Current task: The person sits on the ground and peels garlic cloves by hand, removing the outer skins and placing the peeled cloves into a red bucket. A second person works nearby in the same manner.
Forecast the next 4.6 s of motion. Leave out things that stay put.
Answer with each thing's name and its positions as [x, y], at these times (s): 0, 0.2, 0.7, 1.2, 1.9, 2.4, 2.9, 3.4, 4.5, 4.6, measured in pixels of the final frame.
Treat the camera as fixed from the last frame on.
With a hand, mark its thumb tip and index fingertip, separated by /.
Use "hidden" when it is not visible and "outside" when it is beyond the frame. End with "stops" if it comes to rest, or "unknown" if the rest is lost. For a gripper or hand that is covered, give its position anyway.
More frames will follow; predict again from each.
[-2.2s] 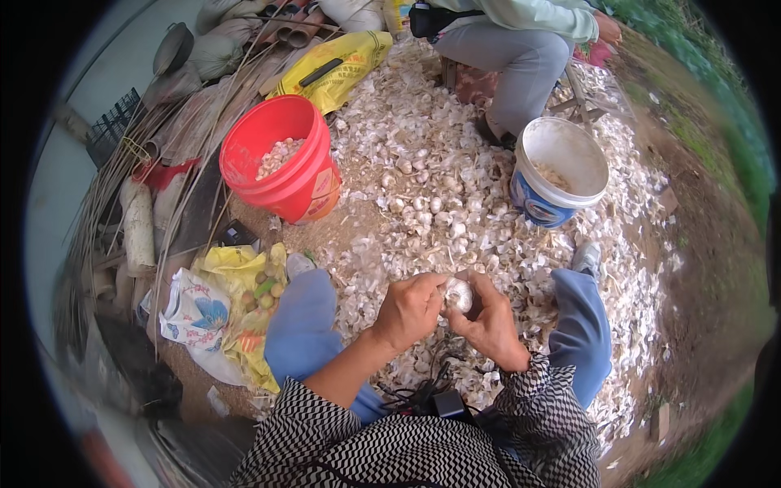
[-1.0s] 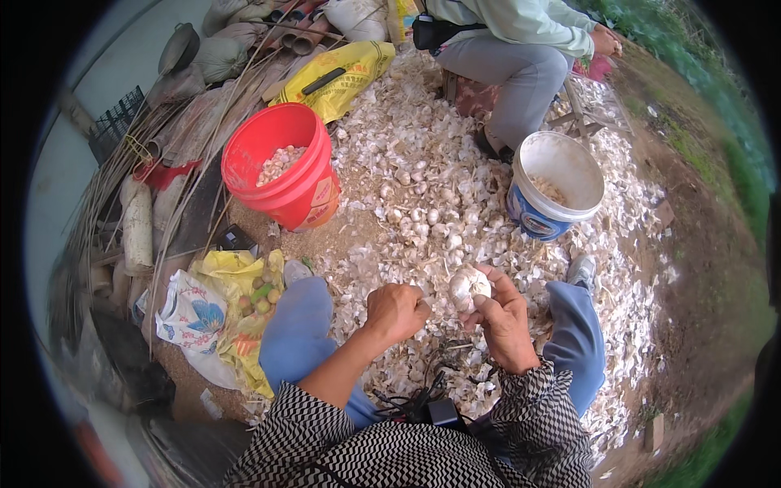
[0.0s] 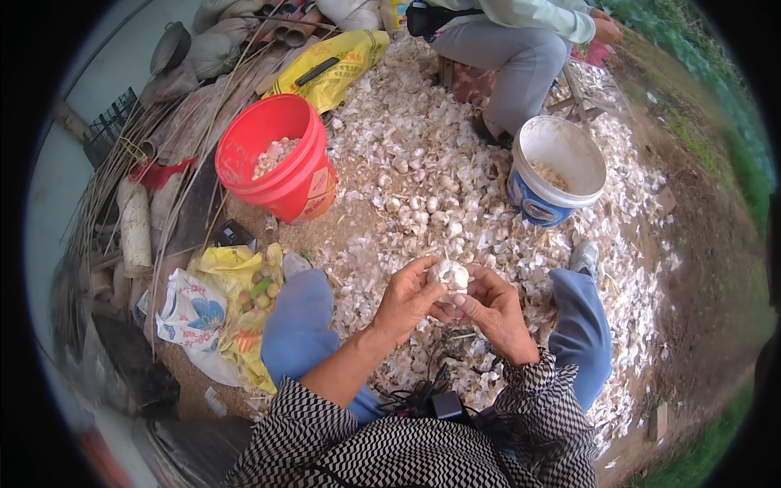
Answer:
white garlic bulb: [450, 278] [451, 281] [444, 292] [436, 294] [440, 287] [435, 320] [436, 308] [438, 288] stops
left hand: [446, 283]/[447, 261] [453, 289]/[450, 262] [459, 292]/[457, 282] [429, 270]/[441, 272] [454, 295]/[455, 277] [453, 301]/[460, 298] [445, 288]/[455, 289] [430, 263]/[445, 268] [425, 263]/[437, 263] [430, 265]/[443, 267]
right hand: [457, 296]/[458, 277] [451, 300]/[457, 281] [452, 308]/[455, 285] [452, 299]/[449, 280] [457, 291]/[456, 279] [454, 313]/[461, 297] [465, 290]/[460, 286] [474, 278]/[473, 285] [431, 298]/[434, 289] [432, 299]/[434, 290]

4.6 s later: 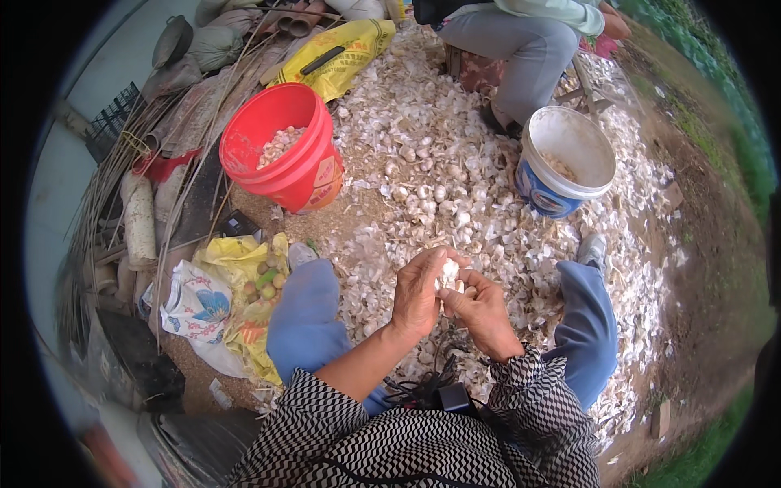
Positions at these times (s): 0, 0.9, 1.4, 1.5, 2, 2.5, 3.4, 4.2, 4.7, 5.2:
white garlic bulb: [449, 276] [442, 283] [442, 280] [443, 281] [444, 280] [430, 287] [391, 243] [461, 272] [458, 285] [453, 300]
left hand: [440, 255]/[453, 257] [441, 262]/[449, 263] [453, 268]/[451, 270] [451, 269]/[452, 270] [440, 261]/[443, 269] [423, 261]/[430, 267] [377, 241]/[391, 222] [468, 270]/[469, 260] [458, 281]/[454, 280] [451, 282]/[451, 269]
right hand: [442, 290]/[443, 280] [439, 299]/[452, 278] [442, 298]/[453, 281] [444, 299]/[453, 279] [445, 290]/[449, 280] [446, 260]/[444, 265] [424, 238]/[431, 216] [470, 289]/[478, 273] [462, 287]/[465, 278] [469, 288]/[462, 283]

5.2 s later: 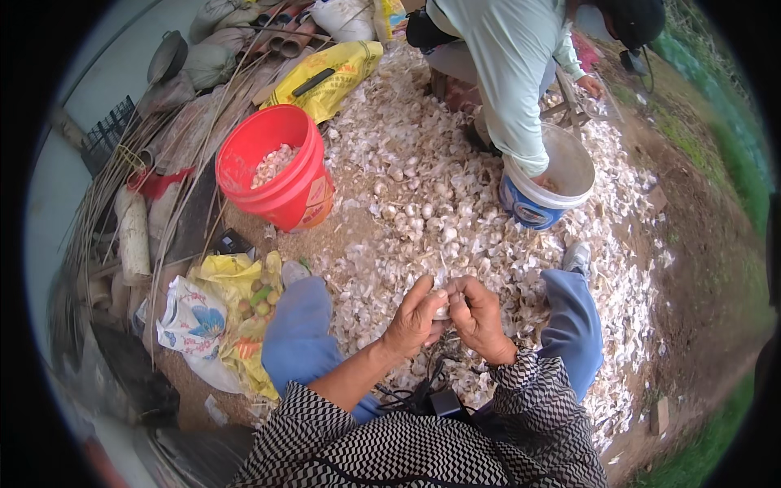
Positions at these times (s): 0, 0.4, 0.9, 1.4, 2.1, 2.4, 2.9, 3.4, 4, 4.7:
white garlic bulb: [442, 307] [417, 295] [438, 284] [435, 296] [429, 297] [423, 311] [424, 324] [433, 332] [445, 314] [443, 314]
left hand: [439, 291]/[439, 279] [418, 271]/[424, 276] [445, 284]/[447, 272] [447, 295]/[447, 288] [441, 291]/[444, 286] [432, 298]/[439, 296] [431, 321]/[436, 318] [440, 334]/[441, 327] [447, 307]/[451, 297] [451, 323]/[453, 304]
right hand: [456, 295]/[449, 291] [467, 272]/[461, 256] [451, 290]/[451, 276] [449, 306]/[451, 285] [454, 306]/[441, 280] [453, 320]/[442, 288] [442, 345]/[441, 321] [450, 350]/[449, 324] [463, 328]/[465, 304] [462, 286]/[447, 295]

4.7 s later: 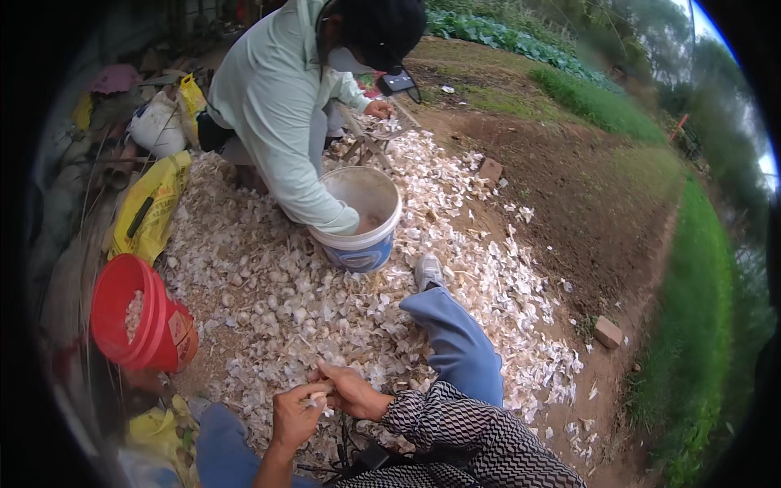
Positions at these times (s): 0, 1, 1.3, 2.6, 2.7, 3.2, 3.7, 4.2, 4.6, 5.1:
white garlic bulb: [318, 395] [239, 385] [287, 356] [299, 376] [301, 377] [287, 373] [302, 394] [292, 373] [309, 377] [308, 386]
left hand: [326, 400]/[320, 384] [209, 377]/[217, 354] [274, 362]/[276, 344] [303, 386]/[294, 363] [304, 387]/[295, 363] [295, 381]/[282, 361] [304, 400]/[301, 378] [293, 384]/[281, 359] [300, 389]/[300, 367] [306, 392]/[301, 373]
right hand: [323, 364]/[316, 376] [235, 390]/[230, 368] [286, 371]/[278, 348] [304, 382]/[302, 365] [305, 382]/[302, 366] [297, 374]/[295, 364] [314, 342]/[322, 352] [297, 375]/[295, 366] [305, 383]/[299, 378] [306, 392]/[299, 378]

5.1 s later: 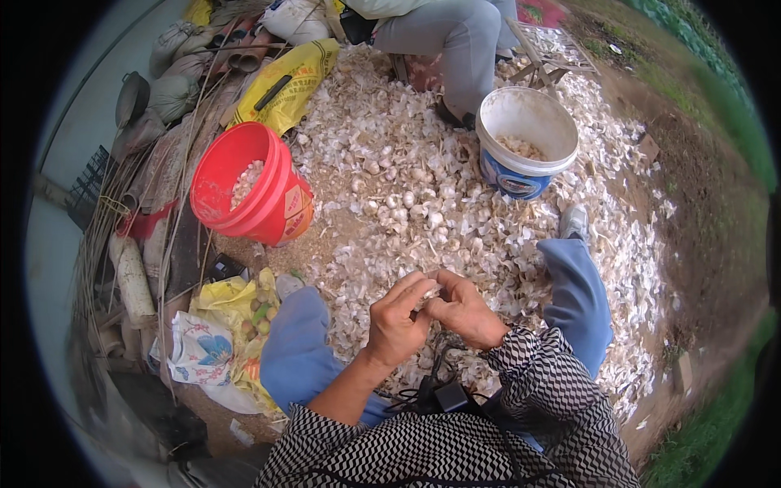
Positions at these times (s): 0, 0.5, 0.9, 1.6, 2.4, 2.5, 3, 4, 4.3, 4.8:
white garlic bulb: [431, 296] [421, 292] [421, 293] [420, 284] [410, 268] [412, 270] [430, 284] [428, 285] [431, 291] [435, 295]
small garlic clove: hidden hidden hidden [448, 278] [525, 126] hidden hidden hidden hidden hidden
left hand: [427, 303]/[431, 281] [428, 303]/[432, 275] [426, 302]/[428, 274] [428, 294]/[426, 270] [414, 271]/[414, 247] [420, 276]/[415, 249] [432, 292]/[435, 271] [431, 290]/[425, 271] [437, 303]/[431, 284] [432, 304]/[429, 294]
right hand: [427, 303]/[421, 285] [434, 302]/[424, 285] [429, 294]/[432, 281] [437, 280]/[434, 277] [514, 166]/[500, 170] [448, 248]/[445, 243] [441, 283]/[434, 274] [438, 290]/[433, 279] [437, 297]/[437, 281] [436, 304]/[436, 286]

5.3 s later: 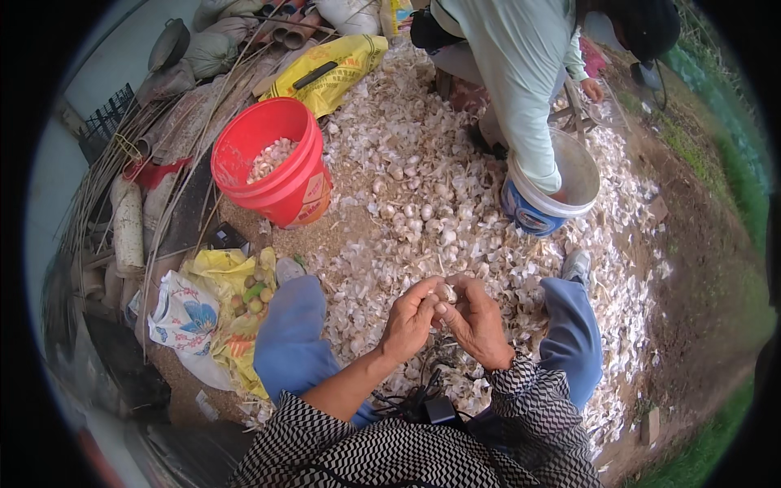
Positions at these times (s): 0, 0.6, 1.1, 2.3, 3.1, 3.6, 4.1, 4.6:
left hand: [438, 297]/[443, 285] [439, 309]/[444, 293] [438, 305]/[449, 285] [438, 321]/[445, 300] [246, 284]/[238, 257] [249, 286]/[256, 266] [257, 286]/[267, 270] [303, 282]/[308, 261]
right hand: [442, 304]/[450, 286] [463, 282]/[450, 294] [453, 293]/[439, 289] [457, 280]/[435, 296] [387, 202]/[384, 207] [429, 255]/[426, 246] [402, 227]/[409, 219] [422, 208]/[418, 213]

